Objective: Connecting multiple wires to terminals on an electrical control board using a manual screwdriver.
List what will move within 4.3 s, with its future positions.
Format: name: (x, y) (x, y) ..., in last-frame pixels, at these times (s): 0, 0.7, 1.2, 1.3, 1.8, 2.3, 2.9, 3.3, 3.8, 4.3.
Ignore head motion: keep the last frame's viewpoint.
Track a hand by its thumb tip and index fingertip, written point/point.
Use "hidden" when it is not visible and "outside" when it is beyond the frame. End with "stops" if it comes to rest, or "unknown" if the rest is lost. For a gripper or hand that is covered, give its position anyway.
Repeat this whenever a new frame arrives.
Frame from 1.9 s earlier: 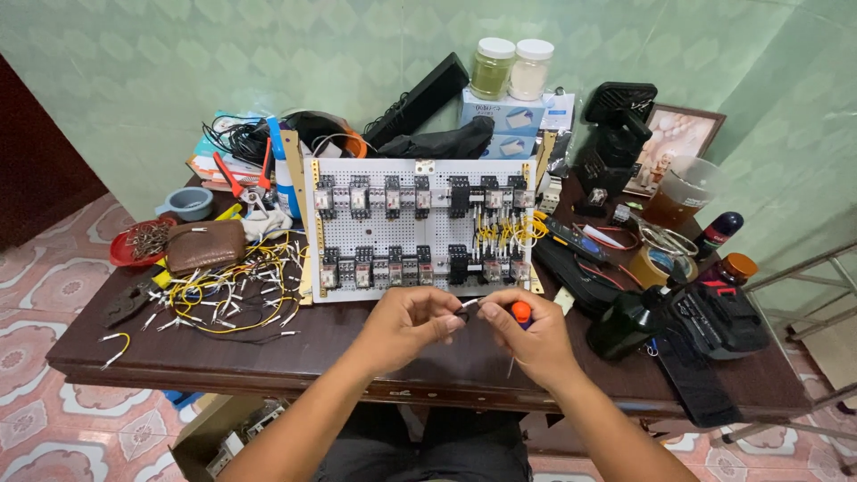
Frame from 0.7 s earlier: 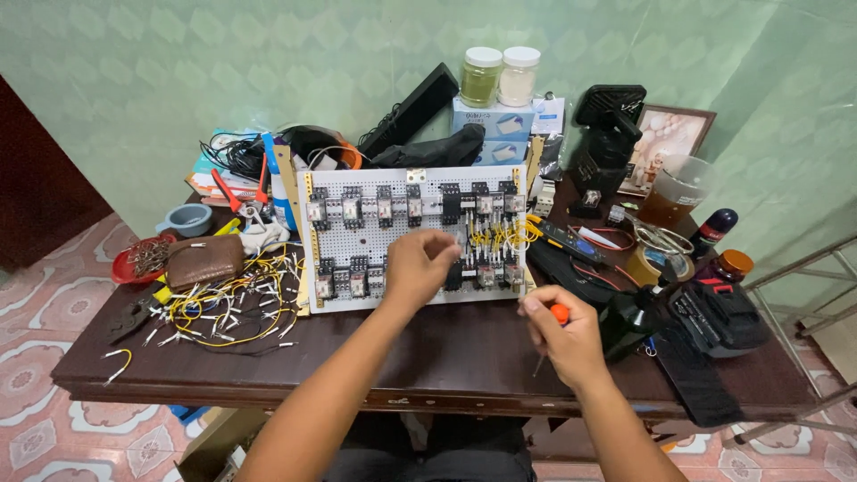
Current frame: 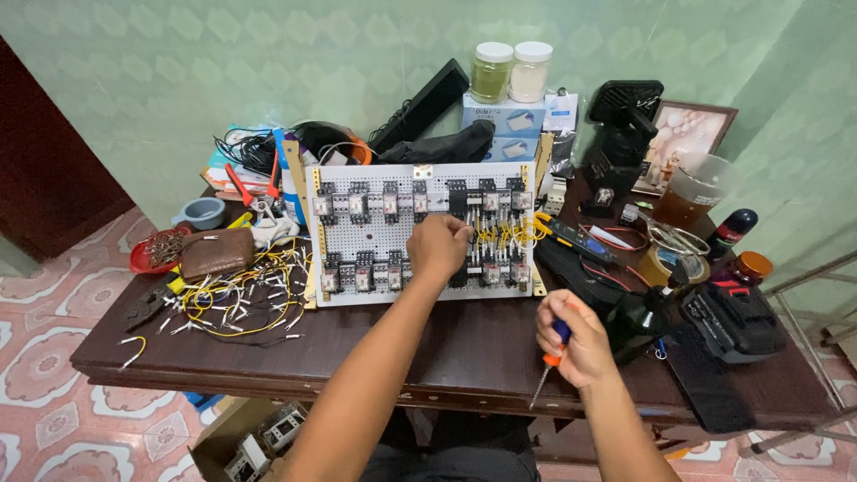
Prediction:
orange and blue screwdriver: (552, 359) (532, 367) (519, 249) (507, 228) (485, 210) (476, 220) (478, 210) (480, 211) stops
right hand: (554, 302)/(548, 307) (529, 332)/(518, 314) (514, 263)/(522, 253) (503, 240)/(511, 237) (487, 213)/(492, 212) (478, 226)/(473, 225) (472, 213)/(474, 200) (470, 219)/(463, 212) (486, 213)/(480, 211) (486, 219)/(485, 214)

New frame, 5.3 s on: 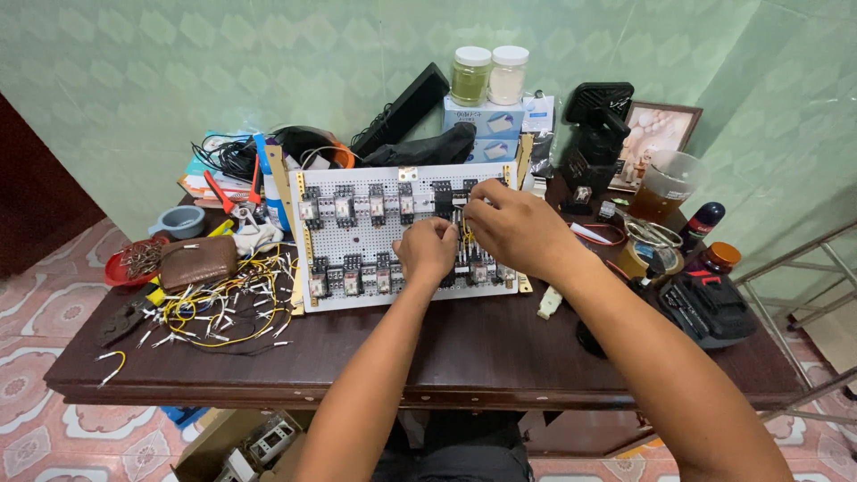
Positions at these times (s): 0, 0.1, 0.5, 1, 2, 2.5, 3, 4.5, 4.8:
orange and blue screwdriver: hidden hidden hidden hidden (470, 216) (488, 227) (505, 303) (506, 304) (507, 277)
short black wire with white ends: (458, 226) (458, 227) (458, 226) (458, 227) (459, 232) (460, 236) (461, 239) stops
left hand: (452, 228)/(454, 231) (452, 229)/(454, 232) (453, 226)/(454, 230) (452, 225)/(452, 230) (458, 234)/(456, 231) (457, 243)/(457, 234) stops
right hand: (474, 218)/(476, 221) (472, 218)/(474, 221) (471, 219)/(474, 223) (479, 224)/(476, 221) (468, 223)/(483, 216) (486, 237)/(494, 227) (487, 258)/(485, 252) (491, 262)/(496, 258) (507, 290)/(510, 286)

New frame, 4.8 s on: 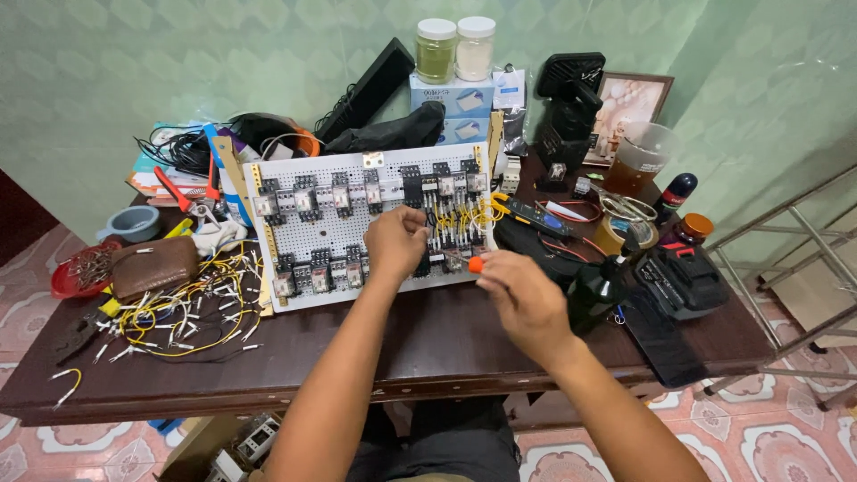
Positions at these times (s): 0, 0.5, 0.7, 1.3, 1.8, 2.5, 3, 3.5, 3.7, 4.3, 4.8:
orange and blue screwdriver: (475, 265) (458, 272) (448, 271) (437, 264) (438, 261) (448, 261) (447, 265) (448, 263) (445, 267) (460, 257) (465, 253)
right hand: (476, 278)/(478, 274) (453, 286)/(451, 284) (451, 285)/(445, 281) (435, 280)/(420, 267) (437, 279)/(431, 268) (452, 275)/(442, 268) (452, 281)/(437, 274) (449, 279)/(438, 269) (446, 283)/(431, 275) (471, 268)/(462, 266) (472, 265)/(468, 261)

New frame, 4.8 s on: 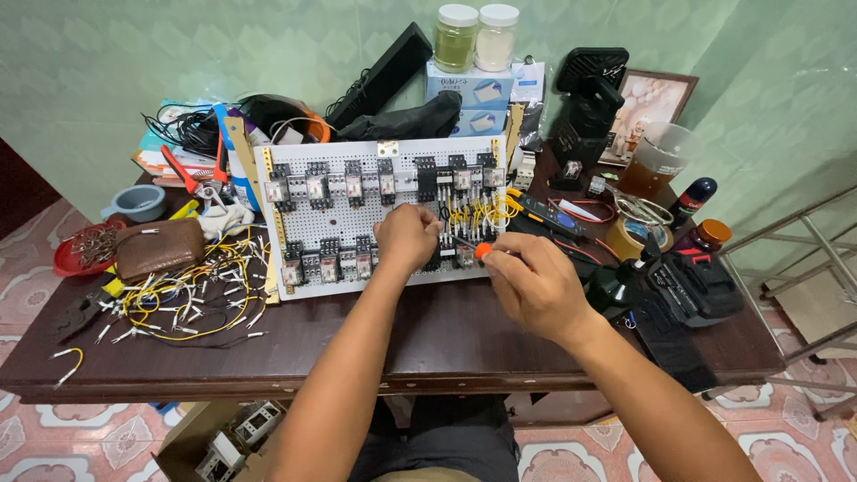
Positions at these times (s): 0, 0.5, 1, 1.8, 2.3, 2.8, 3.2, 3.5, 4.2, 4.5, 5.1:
orange and blue screwdriver: (483, 250) (482, 251) (469, 260) (471, 262) (464, 265) (471, 267) (455, 267) (451, 267) (454, 270) (488, 294) (510, 321)
right hand: (490, 263)/(486, 259) (490, 263)/(486, 257) (476, 272)/(471, 270) (476, 278)/(470, 275) (470, 280)/(462, 275) (466, 282)/(452, 267) (458, 290)/(453, 260) (462, 287)/(456, 269) (446, 278)/(453, 268) (499, 283)/(498, 285) (535, 299)/(523, 305)

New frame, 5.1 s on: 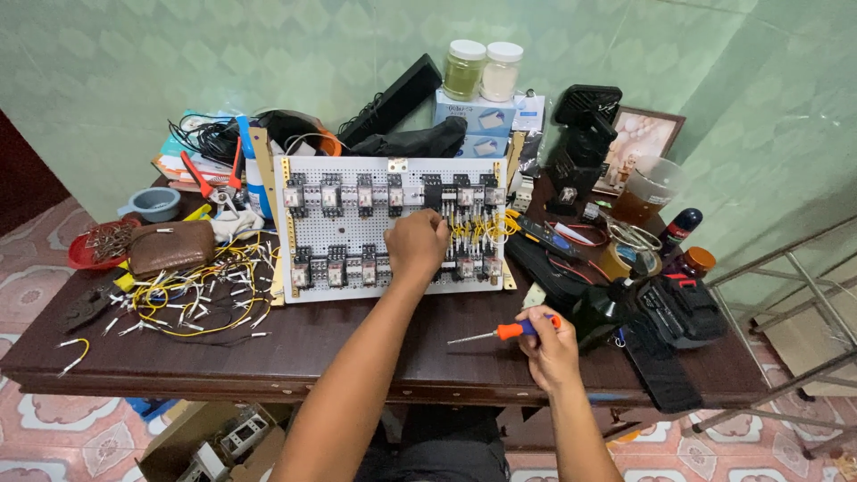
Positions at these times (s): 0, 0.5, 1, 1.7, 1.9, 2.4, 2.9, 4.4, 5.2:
orange and blue screwdriver: (508, 331) (499, 333) (506, 331) (503, 331) (503, 331) (502, 329) (533, 342) (469, 319) (520, 321)
short black wire with white ends: hidden hidden hidden (178, 316) (178, 316) (190, 287) (307, 271) (430, 317) (430, 220)
left hand: (442, 224)/(442, 228) (441, 230)/(438, 228) (257, 289)/(261, 283) (148, 335)/(140, 324) (192, 313)/(188, 305) (184, 281)/(188, 286) (298, 283)/(297, 281) (431, 329)/(428, 321) (423, 225)/(422, 226)
right hand: (531, 310)/(520, 316) (520, 315)/(512, 316) (528, 310)/(518, 317) (524, 311)/(516, 317) (525, 310)/(516, 315) (526, 309)/(516, 316) (504, 336)/(506, 354) (438, 310)/(438, 314) (522, 270)/(515, 274)

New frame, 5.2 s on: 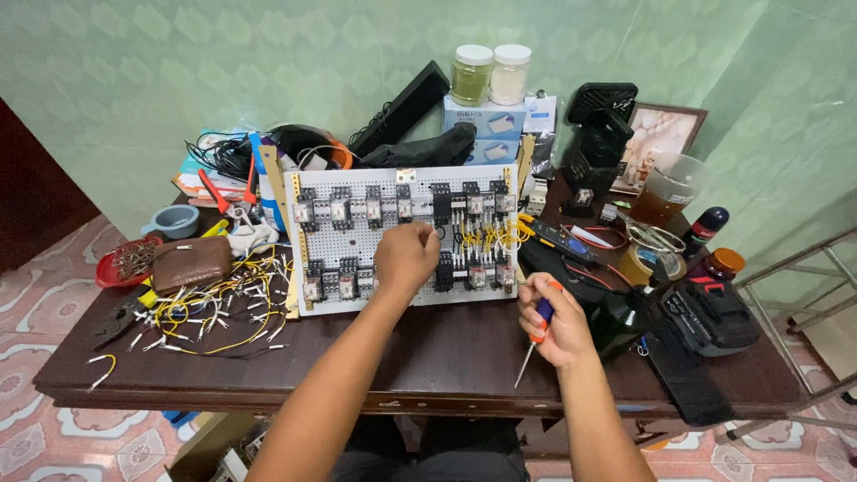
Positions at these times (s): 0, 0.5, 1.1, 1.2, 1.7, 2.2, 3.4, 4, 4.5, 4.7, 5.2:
orange and blue screwdriver: (537, 333) (535, 345) (535, 343) (534, 336) (491, 241) (462, 229) (461, 213) stops
right hand: (537, 281)/(531, 284) (535, 292)/(529, 292) (550, 290)/(537, 296) (561, 289)/(547, 294) (501, 241)/(517, 233) (457, 237)/(470, 223) (461, 232)/(454, 229) (458, 237)/(449, 231) (459, 229)/(451, 227) stops

